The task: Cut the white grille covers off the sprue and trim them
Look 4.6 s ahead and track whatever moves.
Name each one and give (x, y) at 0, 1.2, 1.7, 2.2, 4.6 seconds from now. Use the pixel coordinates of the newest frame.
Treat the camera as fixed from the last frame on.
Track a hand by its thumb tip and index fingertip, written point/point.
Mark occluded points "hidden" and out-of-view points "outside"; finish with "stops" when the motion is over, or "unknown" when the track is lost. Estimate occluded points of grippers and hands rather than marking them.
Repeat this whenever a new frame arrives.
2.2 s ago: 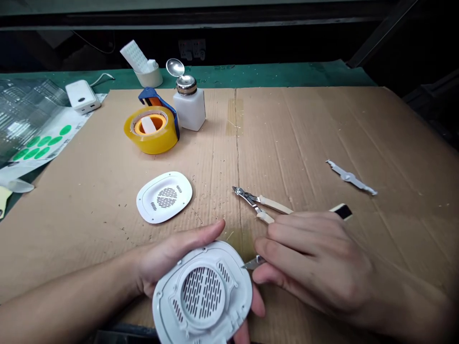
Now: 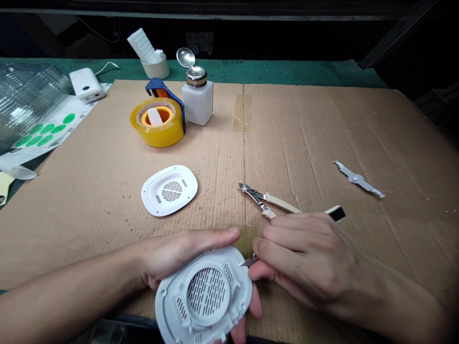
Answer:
white oval grille cover: (204, 296) (210, 292) (206, 278) (203, 275) (87, 162)
slim utility knife: (293, 237) (326, 197) (307, 183) (301, 186) (293, 182)
left hand: (232, 231)/(257, 319) (224, 223)/(260, 316) (219, 207)/(257, 297) (220, 198)/(255, 293) (62, 123)/(141, 124)
right hand: (251, 266)/(274, 269) (289, 181)/(293, 193) (279, 179)/(287, 159) (286, 176)/(286, 178) (270, 193)/(268, 193)

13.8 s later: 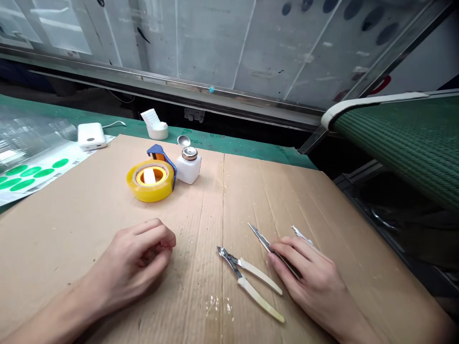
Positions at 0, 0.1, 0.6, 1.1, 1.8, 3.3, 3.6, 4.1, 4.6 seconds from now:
left hand: (166, 249)/(167, 258) (172, 252)/(171, 261) outside/(224, 334) outside/(223, 342) outside outside outside outside outside
right hand: (274, 255)/(267, 250) (271, 268)/(259, 251) (240, 341)/(209, 339) (246, 318)/outside (239, 316)/outside (241, 309)/(215, 310) (237, 312)/(214, 310) (235, 319)/(200, 342) (235, 321)/(208, 340)

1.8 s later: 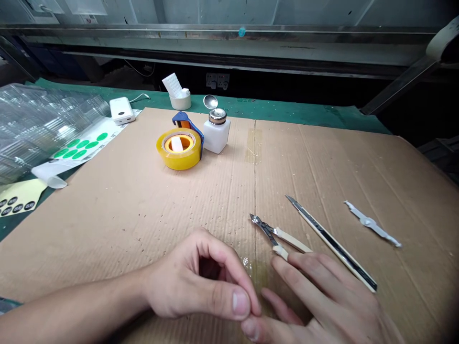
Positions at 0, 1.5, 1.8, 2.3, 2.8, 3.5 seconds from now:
left hand: (260, 308)/(264, 321) outside/(250, 312) outside/(253, 331) outside (260, 339)/(244, 338) (254, 336)/(237, 340)
right hand: (281, 279)/(241, 327) (283, 273)/(255, 269) (277, 276)/(252, 269) (275, 281)/(241, 293) (275, 283)/(248, 293) (272, 282)/(247, 290)

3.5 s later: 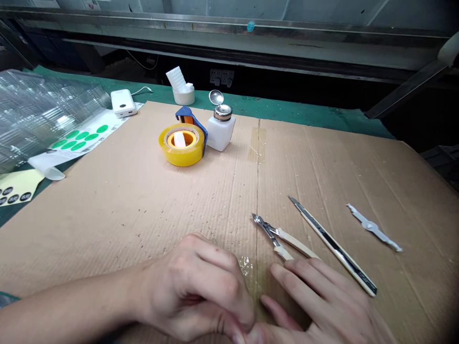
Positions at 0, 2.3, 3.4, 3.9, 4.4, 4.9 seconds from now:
sprue with two white grille covers: hidden hidden hidden (280, 91) (210, 181) (263, 239)

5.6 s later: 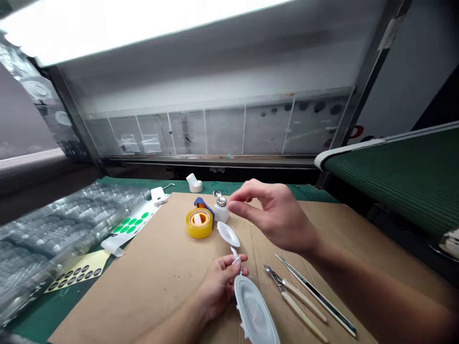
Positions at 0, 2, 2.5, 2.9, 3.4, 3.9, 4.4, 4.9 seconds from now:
sprue with two white grille covers: (237, 262) (261, 269) (260, 263) (256, 260) (254, 269) (250, 265) (237, 242) (221, 218)
left hand: (244, 260)/(246, 258) (226, 287)/(222, 228) (229, 302)/(211, 226) (223, 291)/(206, 223) (220, 276)/(223, 238) (224, 279)/(223, 245) (224, 269)/(214, 242) (226, 259)/(213, 232)
right hand: (230, 205)/(230, 209) (300, 286)/(288, 254) unknown

